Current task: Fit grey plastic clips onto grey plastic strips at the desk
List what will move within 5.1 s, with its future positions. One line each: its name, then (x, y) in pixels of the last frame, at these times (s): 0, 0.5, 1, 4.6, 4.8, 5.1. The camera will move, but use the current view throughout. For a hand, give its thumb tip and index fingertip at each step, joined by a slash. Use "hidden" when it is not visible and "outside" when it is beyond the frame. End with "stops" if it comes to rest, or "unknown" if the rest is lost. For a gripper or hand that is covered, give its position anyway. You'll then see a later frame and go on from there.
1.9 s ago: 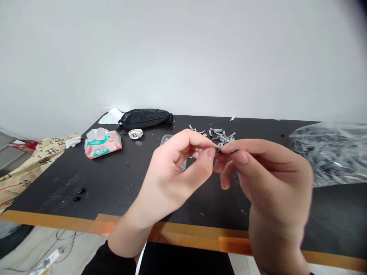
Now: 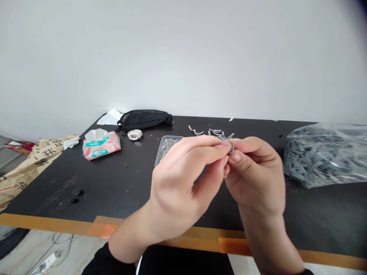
grey plastic strip: (232, 148) (223, 147) (209, 139) (234, 155) (233, 155) (234, 160)
small grey plastic clip: hidden hidden (208, 131) hidden (233, 153) (228, 153)
left hand: (221, 163)/(241, 158) (222, 160)/(233, 161) (210, 129)/(206, 142) unknown
right hand: (227, 157)/(243, 151) (219, 150)/(228, 153) (210, 154)/(212, 147) (236, 150)/(234, 163) (239, 149)/(243, 157) (234, 160)/(250, 151)

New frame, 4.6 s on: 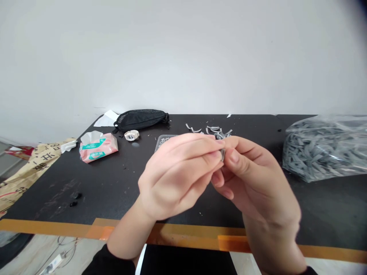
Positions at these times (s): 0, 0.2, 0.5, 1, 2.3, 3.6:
grey plastic strip: (222, 154) (220, 154) (220, 160) (221, 157) (215, 154) (207, 165)
small grey plastic clip: hidden (220, 153) (215, 152) hidden (216, 154) (205, 153)
right hand: (224, 149)/(222, 163) (225, 148)/(229, 157) (221, 160)/(236, 150) (219, 159)/(215, 149) (213, 160)/(212, 161) (205, 170)/(208, 164)

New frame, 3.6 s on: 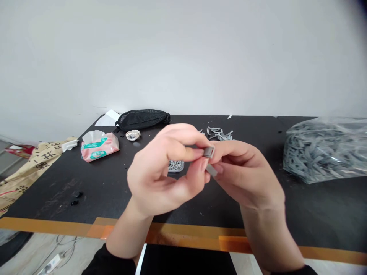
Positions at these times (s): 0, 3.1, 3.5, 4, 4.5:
grey plastic strip: (210, 164) (221, 161) stops
small grey plastic clip: (209, 152) (216, 158) (220, 161) stops
left hand: (206, 152)/(203, 162) (215, 167)/(226, 171) (217, 170)/(228, 173) (220, 170)/(230, 177) (216, 166)/(225, 177)

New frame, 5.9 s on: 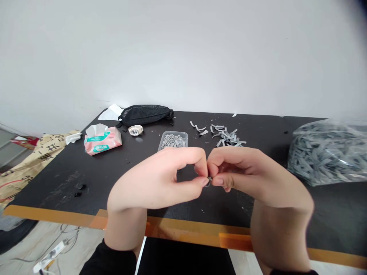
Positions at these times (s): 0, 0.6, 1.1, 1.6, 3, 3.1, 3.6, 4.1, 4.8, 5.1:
grey plastic strip: (209, 181) (212, 160) (208, 160) (214, 153) (229, 156) (230, 159) (221, 153) (220, 153) (226, 151) (226, 150)
small grey plastic clip: hidden hidden hidden hidden hidden hidden (215, 156) (217, 154) (224, 152) (224, 152)
left hand: (201, 180)/(201, 185) (201, 162)/(208, 167) (195, 159)/(209, 161) (199, 157)/(212, 154) (222, 158)/(221, 166) (220, 163)/(217, 168) (214, 158)/(219, 157) (218, 159)/(232, 153) (213, 155)/(224, 152) (207, 154)/(217, 149)
right hand: (207, 182)/(220, 186) (209, 157)/(214, 167) (205, 162)/(208, 169) (212, 150)/(213, 156) (212, 175)/(228, 175) (217, 173)/(229, 179) (221, 158)/(236, 149) (223, 150)/(229, 143) (227, 143)/(227, 142) (229, 144)/(235, 140)

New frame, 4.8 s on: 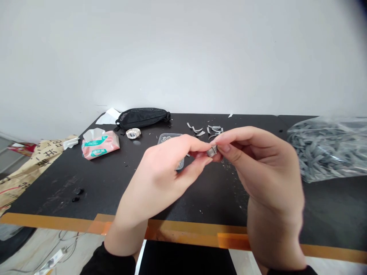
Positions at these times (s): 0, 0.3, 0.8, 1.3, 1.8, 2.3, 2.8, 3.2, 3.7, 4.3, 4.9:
grey plastic strip: (213, 150) (214, 149) (216, 154) (214, 152) (213, 154) (211, 152) (203, 158) (199, 155) (186, 155) (181, 155) hidden
small grey plastic clip: (212, 152) (212, 152) (215, 156) (213, 154) (211, 153) (210, 153) (207, 156) (197, 155) (185, 155) (181, 155) hidden
clear plastic tub of grey clips: (170, 144) (170, 144) (170, 144) (170, 144) (170, 144) (170, 144) (170, 144) (170, 144) (170, 144) (170, 144) (165, 153)
short grey strip with fitted clip: (194, 169) (194, 169) (194, 169) (194, 169) (194, 169) (194, 169) (194, 169) (194, 169) (194, 169) (190, 164) (185, 153)
left hand: (205, 155)/(214, 152) (199, 155)/(208, 149) (202, 156)/(210, 154) (202, 157)/(211, 156) (199, 157)/(210, 161) (207, 156)/(217, 154) (198, 161)/(211, 162) (199, 156)/(208, 158) (172, 135)/(171, 138) (168, 132)/(169, 138) (165, 148)/(160, 150)
right hand: (217, 144)/(216, 142) (219, 144)/(223, 140) (218, 146)/(222, 143) (221, 147)/(222, 145) (218, 153)/(220, 149) (218, 148)/(221, 142) (219, 149)/(212, 142) (203, 157)/(198, 161) (190, 154)/(193, 155) (193, 167)/(196, 166) (184, 154)/(184, 150)

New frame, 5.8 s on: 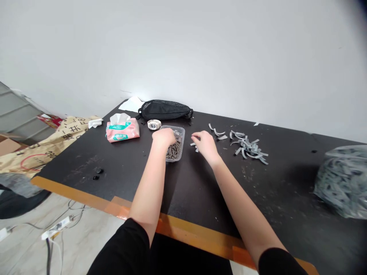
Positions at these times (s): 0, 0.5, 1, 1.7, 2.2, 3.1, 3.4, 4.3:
left hand: (176, 142)/(171, 138) (172, 134)/(167, 133) (198, 141)/(193, 137) (178, 137)/(175, 132) (177, 132)/(173, 131) (221, 154)/(216, 148) (230, 155)/(225, 153) (231, 129)/(227, 123)
right hand: (189, 139)/(191, 136) (170, 137)/(172, 133) (192, 135)/(194, 134) (177, 141)/(180, 138) (177, 141)/(180, 139) (223, 143)/(221, 146) (223, 150)/(221, 152) (255, 150)/(261, 147)

